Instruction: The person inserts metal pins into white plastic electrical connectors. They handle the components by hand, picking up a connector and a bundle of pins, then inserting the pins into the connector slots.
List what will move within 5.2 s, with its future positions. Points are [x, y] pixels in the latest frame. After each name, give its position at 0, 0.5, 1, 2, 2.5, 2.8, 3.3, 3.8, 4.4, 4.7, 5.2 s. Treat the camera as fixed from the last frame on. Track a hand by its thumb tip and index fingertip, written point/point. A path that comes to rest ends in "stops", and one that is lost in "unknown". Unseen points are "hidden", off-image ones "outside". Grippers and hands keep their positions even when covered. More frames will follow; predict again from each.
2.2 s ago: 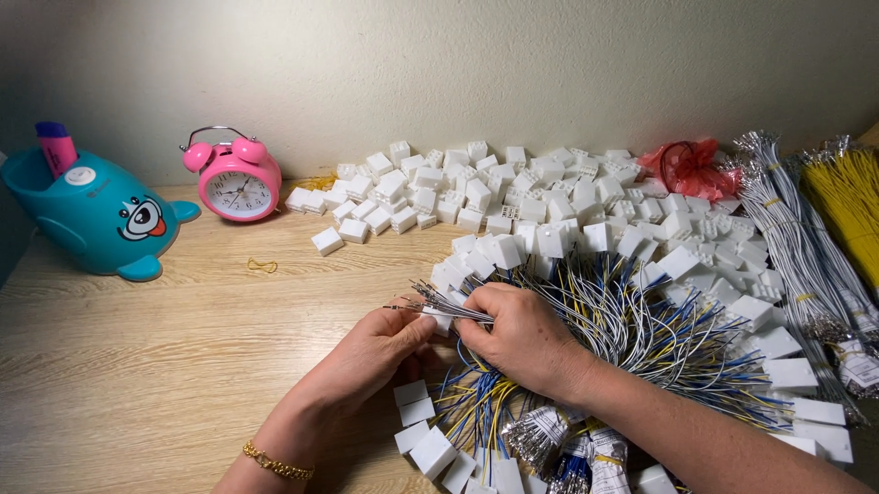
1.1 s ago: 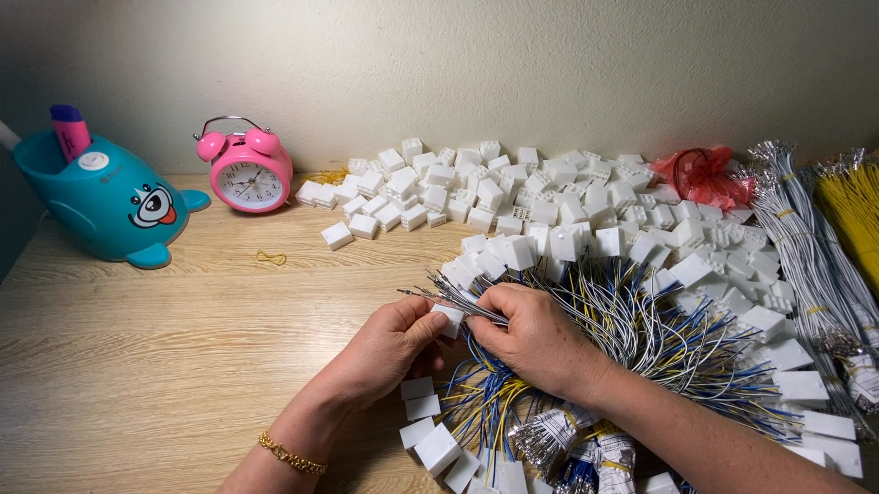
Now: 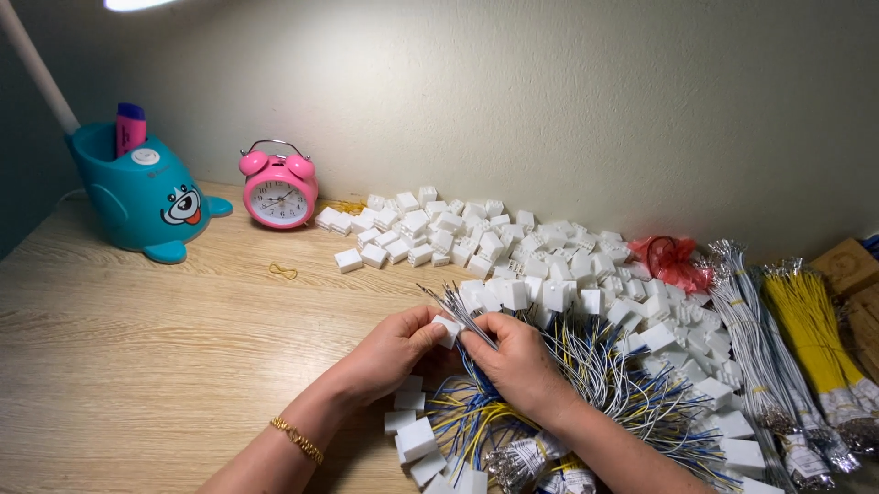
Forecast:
bundle of grey wires with metal pins: [471, 324] [464, 299] [458, 303] [481, 294] [466, 304] [462, 307] [469, 294] [468, 302] [473, 306] stops
white plastic connector: [446, 331] [439, 307] [439, 309] [434, 313] [441, 316] stops
left hand: [448, 326]/[455, 337] [436, 300]/[447, 298] [439, 300]/[446, 309] [432, 303]/[448, 303] [446, 307]/[452, 307] [446, 306]/[445, 324] [444, 303]/[448, 308] [446, 305]/[452, 307] [436, 304]/[449, 305] [436, 304]/[450, 305] [440, 310]/[451, 308]
right hand: [464, 334]/[461, 342] [454, 310]/[454, 314] [455, 311]/[454, 318] [471, 308]/[472, 315] [451, 317]/[449, 310] [454, 317]/[456, 315] [465, 317]/[460, 318] [456, 308]/[459, 313] [469, 315]/[476, 323] [471, 313]/[480, 325] [466, 315]/[472, 322]

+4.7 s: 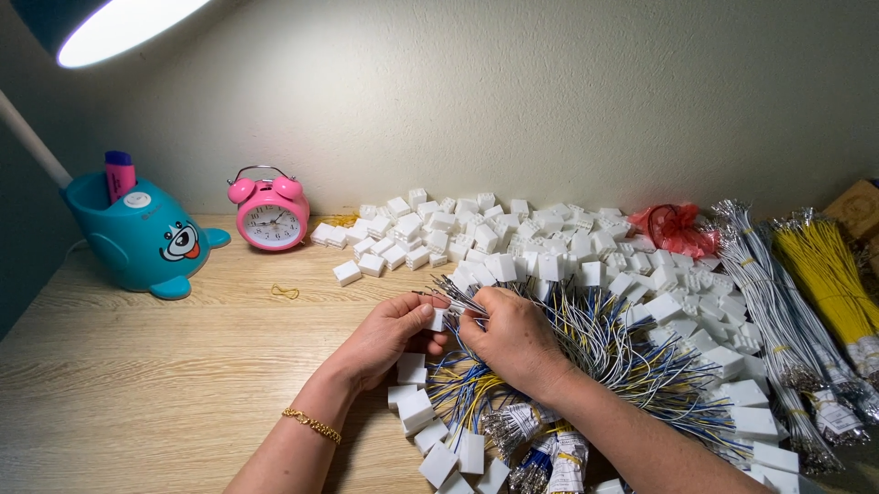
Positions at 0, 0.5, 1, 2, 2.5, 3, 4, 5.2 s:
left hand: [433, 307]/[448, 306] [437, 312]/[449, 309] [441, 326]/[453, 313] [442, 328]/[454, 315] [438, 323]/[445, 302] [438, 309]/[435, 291] [421, 294]/[439, 293] [419, 361]/[434, 352]
right hand: [467, 312]/[478, 323] [462, 314]/[470, 321] [460, 322]/[463, 322] [462, 315]/[472, 328] [469, 307]/[468, 315] [463, 318]/[458, 315] [456, 322]/[460, 329] [459, 321]/[456, 345]

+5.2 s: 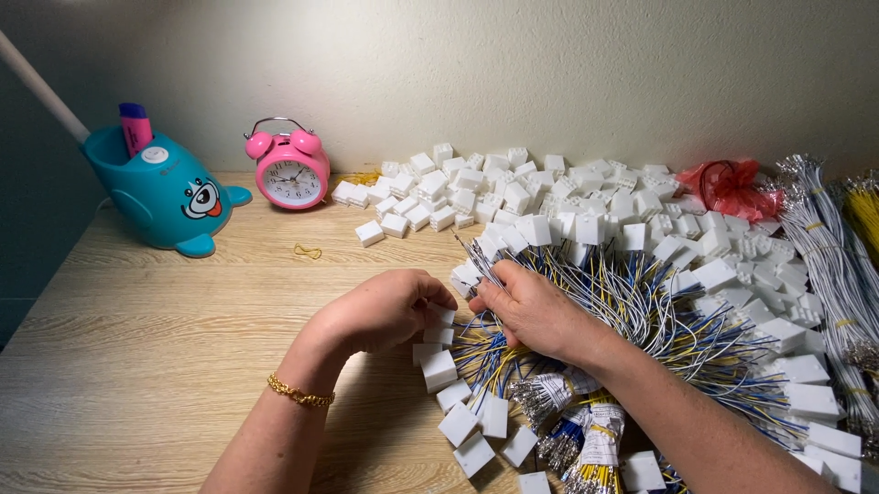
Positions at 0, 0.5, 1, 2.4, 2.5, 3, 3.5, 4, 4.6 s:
white plastic connector: [441, 316] [442, 298] [446, 295] stops
left hand: [437, 322]/[452, 314] [450, 309]/[464, 291] [445, 295]/[459, 284] [443, 287]/[456, 278] [443, 287]/[456, 280] [444, 289]/[458, 278] [443, 288]/[456, 280] stops
right hand: [478, 282]/[475, 307] [477, 299]/[485, 307] [484, 294]/[494, 306] [486, 288]/[489, 295] [485, 289]/[488, 295] [487, 288]/[489, 292] [483, 291]/[485, 295] stops

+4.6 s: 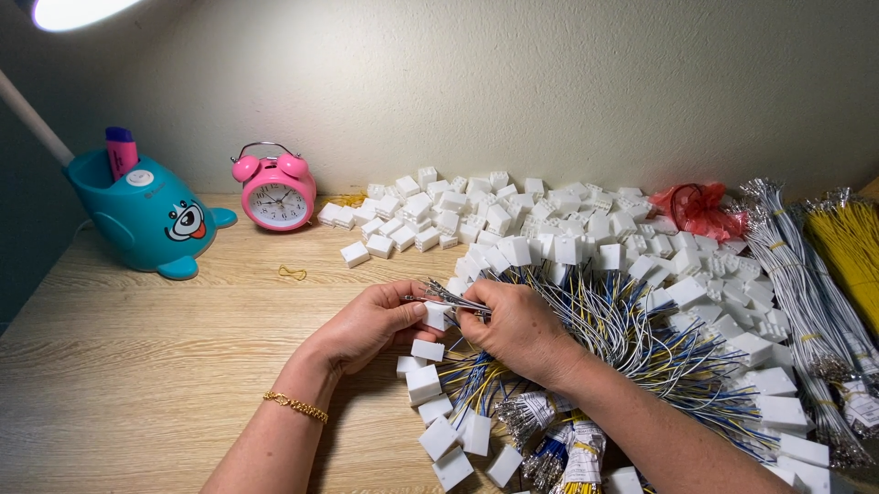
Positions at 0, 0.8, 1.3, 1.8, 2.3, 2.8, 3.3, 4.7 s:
bundle of grey wires with metal pins: [467, 305] [463, 305] [462, 304] [468, 299] [471, 271] [460, 300] [461, 301] [466, 295]
white plastic connector: [437, 316] [439, 318] [438, 318] [436, 315] [437, 309] [442, 298] stops
left hand: [428, 310]/[440, 306] [431, 313]/[435, 310] [432, 313]/[441, 307] [431, 310]/[443, 301] [431, 304]/[440, 294] [423, 294]/[422, 284] [416, 276]/[419, 282] [432, 296]/[431, 291]
right hand: [463, 315]/[465, 315] [464, 314]/[467, 314] [465, 313]/[464, 315] [471, 309]/[471, 315] [468, 284]/[466, 288] [458, 313]/[457, 321] [464, 309]/[454, 313] [452, 302]/[457, 316]

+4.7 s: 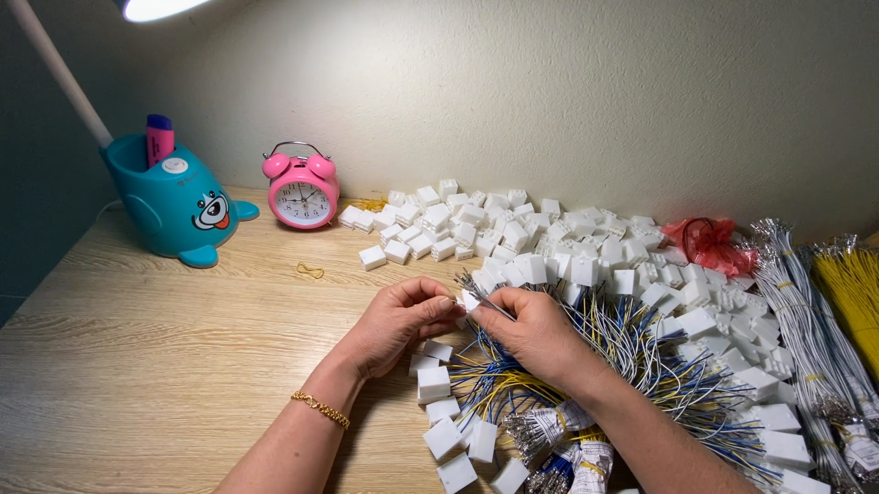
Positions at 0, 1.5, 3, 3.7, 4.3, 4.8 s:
white plastic connector: [437, 351] [450, 339] [459, 330] stops
left hand: [454, 302]/[452, 298] [454, 342]/[466, 338] [456, 327]/[474, 318] stops
right hand: [475, 310]/[478, 324] [489, 310]/[483, 325] [490, 323]/[497, 333] [488, 321]/[495, 332] [480, 327]/[483, 332] [485, 325]/[487, 329]

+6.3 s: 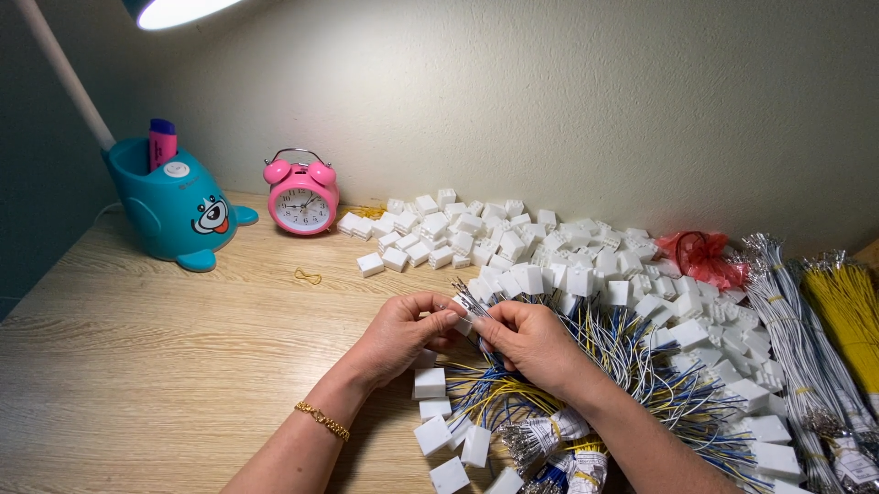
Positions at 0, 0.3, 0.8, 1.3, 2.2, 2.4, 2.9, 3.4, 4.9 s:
white plastic connector: [423, 358] [423, 358] [423, 358] [423, 358] [423, 358] [432, 349] [444, 331] stops
left hand: [462, 312]/[463, 312] [464, 320]/[463, 309] [451, 303]/[457, 312] [445, 299]/[458, 307] [417, 361]/[448, 341] [426, 361]/[446, 344] [440, 338]/[452, 315] [444, 336]/[451, 315] [449, 335]/[458, 318]
right hand: [476, 321]/[475, 335] [483, 317]/[484, 330] [478, 323]/[474, 321] [483, 316]/[480, 319] [482, 333]/[484, 346] [486, 330]/[489, 347] [487, 328]/[494, 345] [486, 325]/[496, 343] [480, 327]/[478, 332]

